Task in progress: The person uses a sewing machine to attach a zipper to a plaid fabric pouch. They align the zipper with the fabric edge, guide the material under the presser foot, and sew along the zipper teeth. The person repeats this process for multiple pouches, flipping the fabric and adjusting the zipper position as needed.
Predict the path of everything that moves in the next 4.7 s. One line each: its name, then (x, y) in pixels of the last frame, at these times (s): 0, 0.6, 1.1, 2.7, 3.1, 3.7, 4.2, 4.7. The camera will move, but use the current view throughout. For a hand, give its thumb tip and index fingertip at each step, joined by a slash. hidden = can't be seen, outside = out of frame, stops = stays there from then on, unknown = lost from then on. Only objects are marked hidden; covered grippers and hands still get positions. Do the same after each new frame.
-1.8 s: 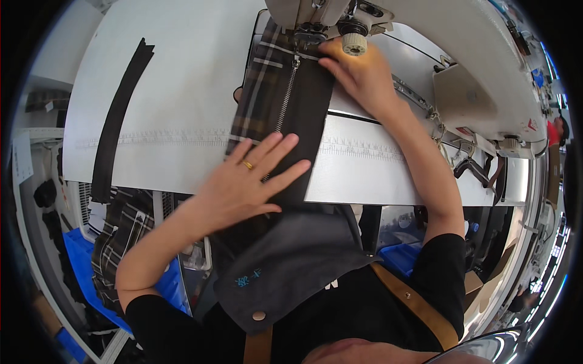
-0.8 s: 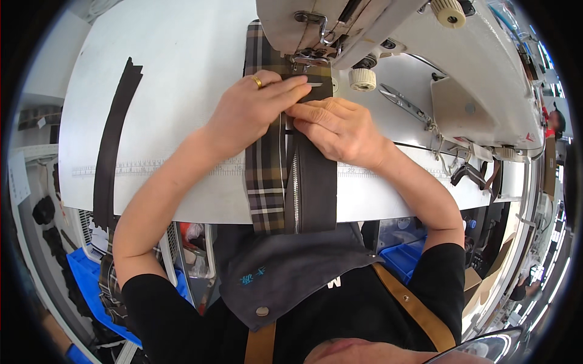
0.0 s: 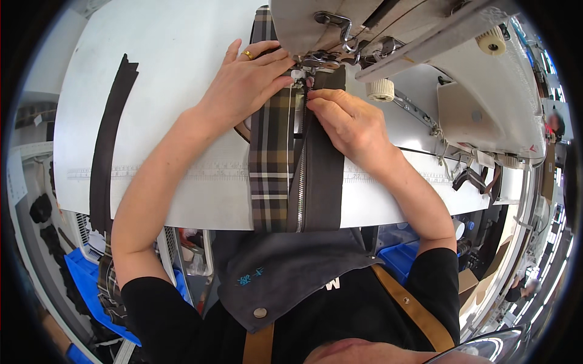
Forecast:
black fabric strip: (106, 136) (106, 136) (106, 136) (106, 136) (106, 136) (89, 163) (224, 227) (238, 176)
left hand: (285, 82)/(288, 61) (283, 107)/(289, 89) (287, 109)/(293, 88) (282, 103)/(293, 87) (199, 98)/(196, 86) (82, 109)/(88, 110) (208, 233)/(238, 209) (229, 154)/(255, 126)
right hand: (321, 113)/(315, 104) (320, 106)/(313, 97) (323, 109)/(314, 96) (305, 123)/(303, 98) (313, 120)/(309, 98) (313, 119)/(308, 97) (309, 118)/(304, 96) (308, 121)/(307, 100)

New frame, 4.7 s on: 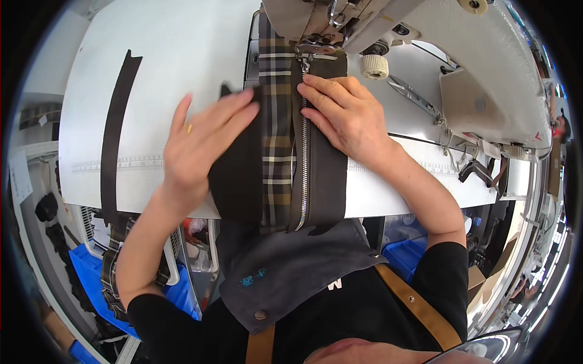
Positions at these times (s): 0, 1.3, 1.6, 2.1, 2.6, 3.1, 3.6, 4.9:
black fabric strip: (237, 164) (259, 154) (260, 154) (260, 155) (261, 154) (260, 153) (258, 153) (256, 149)
left hand: (228, 142)/(254, 114) (272, 93)/(292, 78) (266, 96)/(293, 78) (264, 95)/(297, 81) (272, 96)/(295, 80) (269, 105)/(298, 81) (273, 99)/(298, 76) (273, 101)/(297, 73)
right hand: (308, 111)/(306, 89) (305, 118)/(306, 93) (321, 95)/(312, 77) (326, 90)/(318, 78) (320, 103)/(317, 84) (306, 120)/(318, 62) (304, 122)/(320, 68) (543, 156)/(538, 132)

